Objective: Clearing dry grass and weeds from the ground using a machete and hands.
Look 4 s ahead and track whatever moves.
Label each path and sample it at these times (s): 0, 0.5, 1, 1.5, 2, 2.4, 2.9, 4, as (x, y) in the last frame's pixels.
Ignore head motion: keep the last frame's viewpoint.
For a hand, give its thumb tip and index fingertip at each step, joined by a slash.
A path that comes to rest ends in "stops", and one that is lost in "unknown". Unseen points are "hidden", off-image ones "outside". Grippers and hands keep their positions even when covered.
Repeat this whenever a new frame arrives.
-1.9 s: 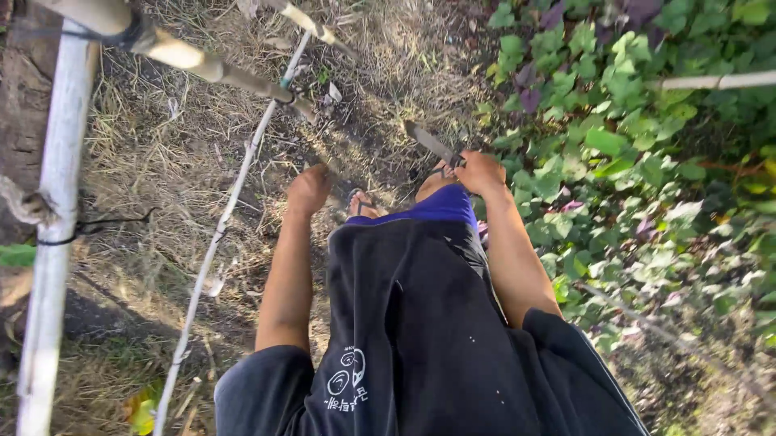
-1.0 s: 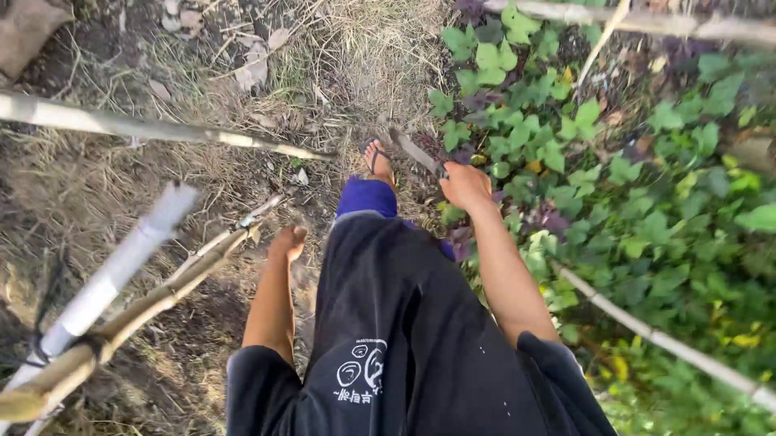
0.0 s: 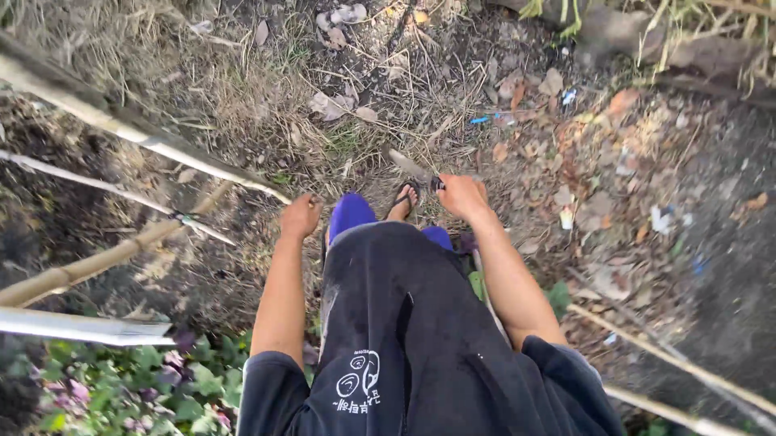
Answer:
machete with black handle: (417, 171) (405, 111) (372, 53) outside outside (235, 5) (241, 48) (214, 61)
bunch of dry grass and weeds: hidden hidden hidden hidden hidden hidden (257, 78) (280, 114)
left hand: (322, 203)/(316, 200) (330, 182)/(317, 181) (308, 132)/(297, 133) (315, 114)/(302, 123) (284, 90)/(282, 97) (261, 68)/(262, 80) (259, 81)/(249, 90) (280, 121)/(283, 121)
right hand: (438, 193)/(441, 180) (436, 125)/(436, 119) (408, 58)/(404, 52) outside outside outside (246, 28)/(246, 26) (216, 38)/(212, 36)

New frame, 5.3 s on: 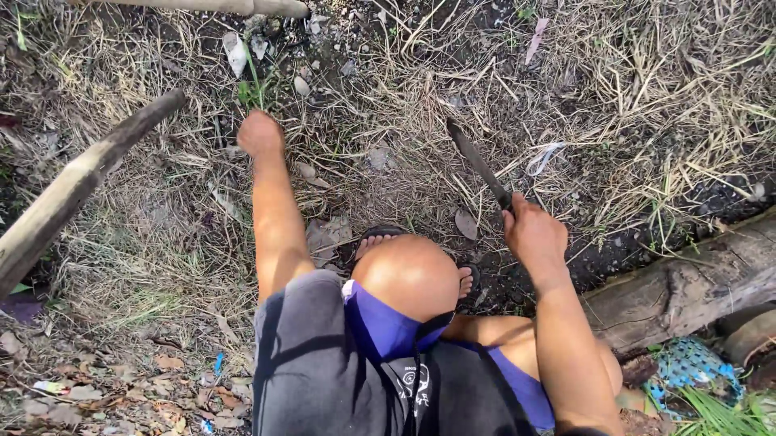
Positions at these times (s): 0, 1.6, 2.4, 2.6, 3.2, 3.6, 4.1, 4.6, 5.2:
machete with black handle: (480, 166) (486, 159) (714, 127) (692, 108) outside outside outside outside outside
bunch of dry grass and weeds: (253, 99) (321, 89) hidden hidden outside outside outside outside outside
left hand: (258, 112)/(259, 118) (324, 106)/(328, 99) unknown
right hand: (506, 212)/(517, 197) (513, 204)/(521, 197) (670, 171)/(681, 166) (665, 154)/(673, 145) (754, 170)/outside outside outside outside outside

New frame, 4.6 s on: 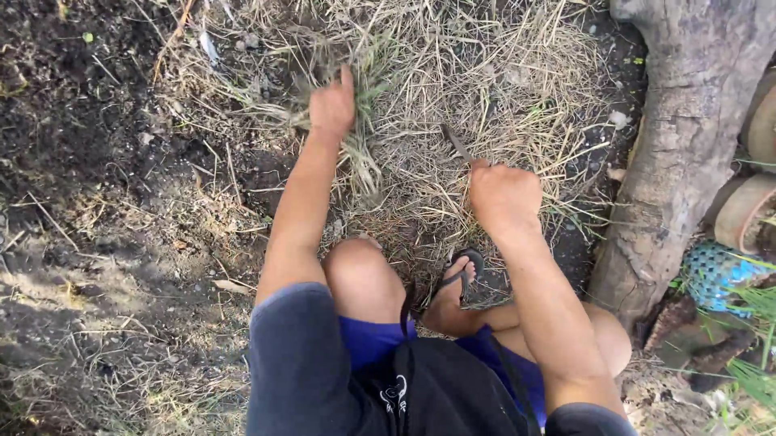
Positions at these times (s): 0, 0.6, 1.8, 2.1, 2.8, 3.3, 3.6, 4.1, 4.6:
machete with black handle: (460, 145) (474, 148) (600, 113) (574, 109) (578, 110) (581, 110) (461, 55) (448, 46) (430, 27)
bunch of dry grass and weeds: (349, 103) (373, 68) (410, 106) (425, 38) outside outside outside outside outside
left hand: (339, 92)/(340, 64) (358, 57)/(354, 31) (416, 98)/(422, 86) (474, 32)/outside outside outside outside outside outside
right hand: (488, 178)/(487, 174) (503, 189)/(502, 172) (607, 156)/(608, 144) (591, 147)/(588, 138) (578, 131)/(574, 131) (599, 155)/(606, 141) (482, 99)/(485, 86) (456, 79)/(464, 66) (443, 81)/(451, 69)

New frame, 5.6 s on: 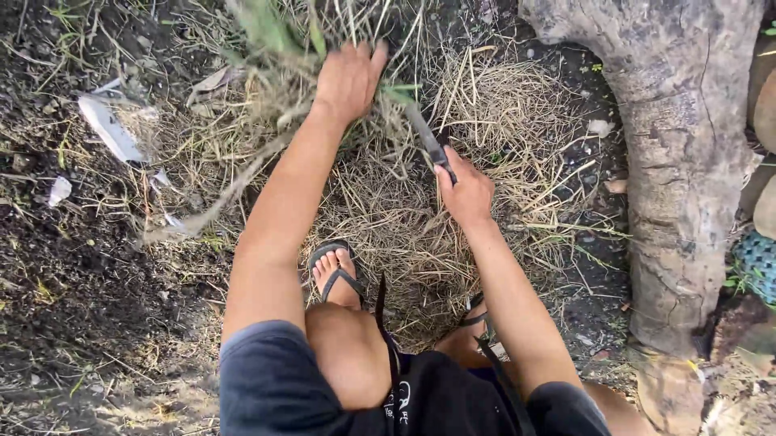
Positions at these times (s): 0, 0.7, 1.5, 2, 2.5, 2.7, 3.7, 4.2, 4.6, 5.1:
machete with black handle: (424, 133) (416, 147) (403, 174) (542, 122) (578, 116) (577, 113) hidden hidden hidden outside
bunch of dry grass and weeds: (309, 73) (138, 96) (134, 113) (256, 145) (73, 25) (183, 95) (179, 120) (87, 67) outside outside
left hand: (356, 75)/(369, 42) (90, 127)/(93, 117) (131, 144)/(98, 102) (329, 166)/(336, 129) (27, 31)/outside (199, 94)/(115, 57) (152, 93)/(152, 88) unknown
right hand: (439, 168)/(447, 147) (443, 194)/(449, 178) (448, 201)/(448, 191) (580, 181)/(596, 161) (614, 145)/(627, 144) (609, 142)/(611, 143) outside outside outside outside

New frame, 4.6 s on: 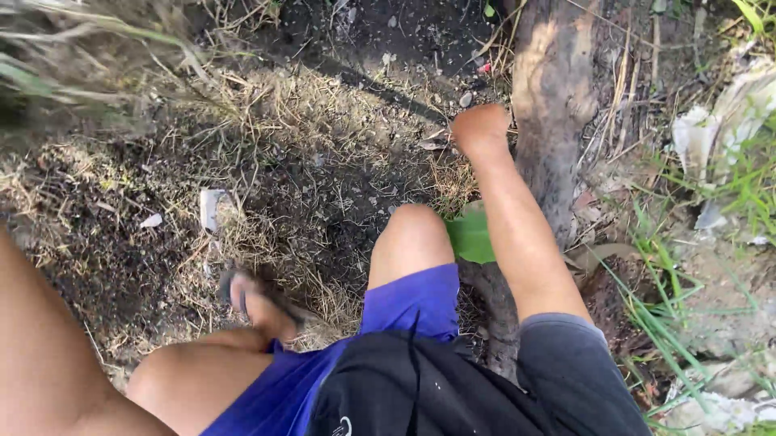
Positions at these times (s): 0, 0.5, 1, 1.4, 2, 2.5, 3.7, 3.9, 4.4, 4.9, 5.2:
machete with black handle: hidden (462, 132) (467, 112) (385, 36) (373, 51) (354, 25) outside (369, 7) outside outside (368, 17)
bunch of dry grass and weeds: (192, 160) (150, 111) hidden hidden hidden hidden hidden hidden hidden hidden hidden
right hand: (469, 128)/(470, 130) (490, 138)/(494, 135) (498, 117)/(511, 117) (399, 64)/(407, 64) (379, 88)/(381, 94) (362, 63)/(369, 73) (405, 33)/(414, 31) (384, 42)/(394, 47) (382, 20)/(399, 36) (361, 29)/(368, 44) (391, 51)/(404, 60)

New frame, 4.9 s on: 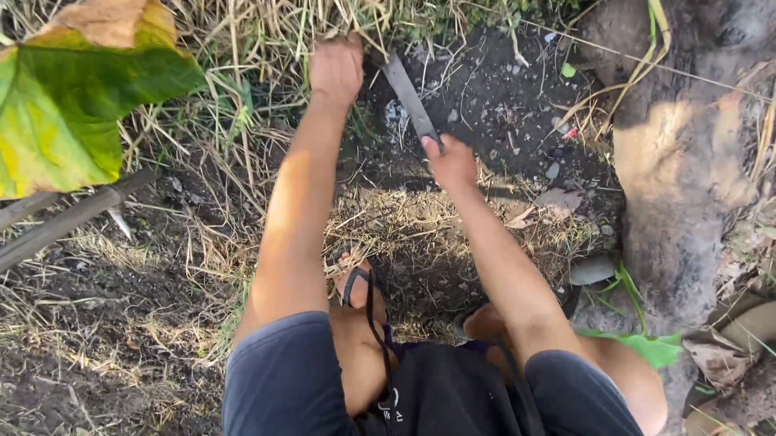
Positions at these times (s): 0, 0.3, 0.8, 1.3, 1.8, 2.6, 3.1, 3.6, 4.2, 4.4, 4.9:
machete with black handle: (410, 99) (428, 119) (415, 115) (406, 113) (392, 124) (407, 136) (389, 135) (400, 132) (385, 149) (383, 143) (345, 68)
left hand: (348, 56)/(345, 49) (336, 60)/(324, 51) (329, 95)/(328, 93) (316, 121)/(339, 96) (317, 124)/(315, 117) (308, 123)/(307, 127) (340, 108)/(346, 84) (280, 152)/(268, 149) (321, 127)/(320, 114) (284, 135)/(277, 146) (283, 121)/(277, 118)
right hand: (427, 141)/(435, 149) (467, 154)/(482, 157) (446, 146)/(463, 141) (431, 159)/(441, 150) (426, 157)/(435, 158) (443, 164)/(456, 171) (413, 169)/(421, 174) (425, 164)/(438, 158) (417, 177)/(432, 181) (418, 175)/(436, 178) (355, 71)/(364, 91)

